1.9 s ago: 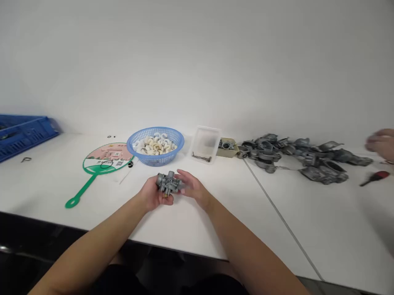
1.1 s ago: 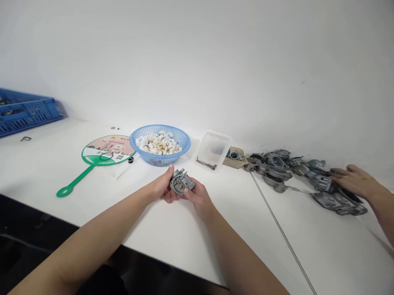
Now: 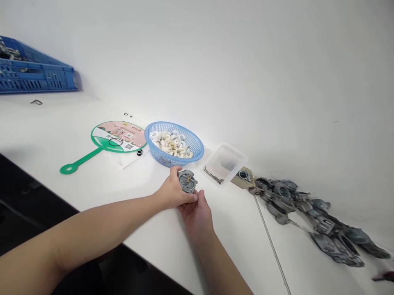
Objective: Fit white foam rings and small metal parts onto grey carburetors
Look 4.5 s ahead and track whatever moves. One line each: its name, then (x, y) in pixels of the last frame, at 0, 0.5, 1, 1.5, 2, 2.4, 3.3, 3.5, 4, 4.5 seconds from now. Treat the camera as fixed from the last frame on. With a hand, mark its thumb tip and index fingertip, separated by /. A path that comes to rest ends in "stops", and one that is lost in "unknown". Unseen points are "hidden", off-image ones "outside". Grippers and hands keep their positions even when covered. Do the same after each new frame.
grey metal carburetor body: (187, 181) (189, 185) (188, 191) (188, 190) (189, 189) stops
left hand: (197, 198)/(182, 169) (191, 199)/(188, 170) (186, 204)/(192, 177) (188, 199)/(191, 177) (192, 202)/(191, 185) stops
right hand: (200, 186)/(186, 181) (192, 190)/(188, 188) (193, 190)/(191, 189) (192, 190)/(192, 190) (206, 186)/(206, 189) (208, 174)/(209, 172) (209, 175)/(209, 175) (210, 176)/(210, 178) (213, 178)/(211, 180) (214, 180)/(212, 180)

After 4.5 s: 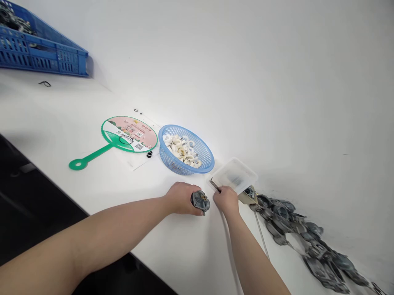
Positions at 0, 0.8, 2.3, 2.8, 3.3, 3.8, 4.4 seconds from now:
right hand: (219, 192)/(216, 192) (226, 203)/(228, 197) (225, 201)/(225, 194) stops

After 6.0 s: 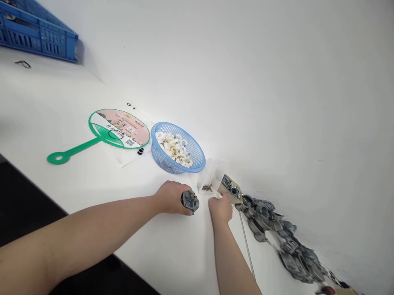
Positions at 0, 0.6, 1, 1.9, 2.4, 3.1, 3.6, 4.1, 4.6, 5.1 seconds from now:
grey metal carburetor body: (190, 201) (191, 217) (192, 221) (191, 226) (192, 227) (193, 224) (197, 220) (199, 215) (197, 218) (192, 221)
thin metal pin: hidden (205, 216) (207, 222) (229, 227) (229, 229) hidden hidden hidden hidden hidden
off-white foam ring: hidden hidden hidden hidden hidden hidden hidden hidden (185, 144) (231, 221)
left hand: (192, 216)/(189, 198) (190, 233)/(194, 215) (192, 239)/(194, 220) (189, 242)/(196, 222) (190, 244)/(198, 224) (191, 244)/(198, 221) (197, 239)/(196, 217) (200, 236)/(196, 216) (197, 235)/(194, 216) (194, 231)/(194, 198)
right hand: (216, 199)/(220, 193) (206, 218)/(207, 216) (210, 227)/(211, 225) (229, 221)/(233, 225) (229, 225)/(233, 226) (233, 215)/(235, 220) (197, 155)/(195, 156) (179, 148)/(181, 146) (185, 141)/(186, 143) (226, 219)/(225, 214)

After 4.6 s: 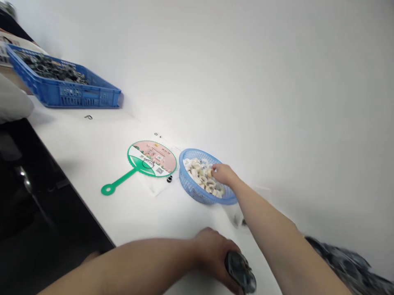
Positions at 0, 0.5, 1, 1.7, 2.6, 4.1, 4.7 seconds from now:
grey metal carburetor body: (241, 271) (234, 274) outside outside (241, 282) (241, 284) (239, 282)
off-white foam ring: (211, 172) (291, 285) outside outside (236, 271) (236, 274) (233, 270)
left hand: outside/(236, 267) (239, 291)/(230, 240) outside/(297, 283) outside (240, 288)/(241, 268) outside/(241, 273) (240, 293)/(238, 271)
right hand: (210, 169)/(210, 171) (282, 280)/(278, 270) (277, 286)/(270, 282) outside (265, 267)/(261, 260) (257, 272)/(258, 256) (242, 265)/(235, 240)

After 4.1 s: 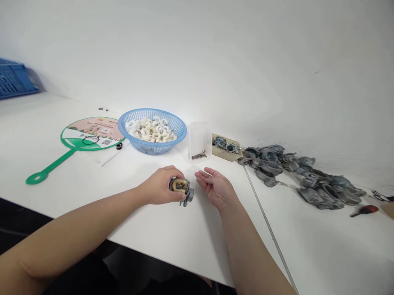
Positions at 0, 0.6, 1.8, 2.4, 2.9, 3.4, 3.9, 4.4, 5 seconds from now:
right hand: (205, 180)/(206, 169) (197, 181)/(192, 167) (195, 199)/(190, 185) (210, 262)/(204, 235) unknown

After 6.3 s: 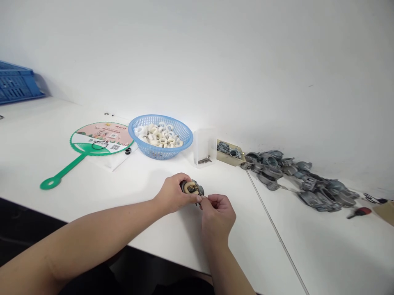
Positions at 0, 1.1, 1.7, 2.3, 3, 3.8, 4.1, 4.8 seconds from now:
left hand: (201, 200)/(191, 186) (201, 200)/(192, 186) (196, 198)/(193, 186) (193, 197)/(194, 184) (194, 197)/(195, 185) (196, 199)/(196, 186) (193, 196)/(195, 185) (192, 197)/(194, 186)
right hand: (201, 195)/(208, 199) (201, 197)/(206, 201) (203, 198)/(206, 200) (202, 199)/(205, 200) (202, 199)/(202, 202) (205, 199)/(202, 196) (202, 194)/(203, 195) (198, 197)/(201, 190)

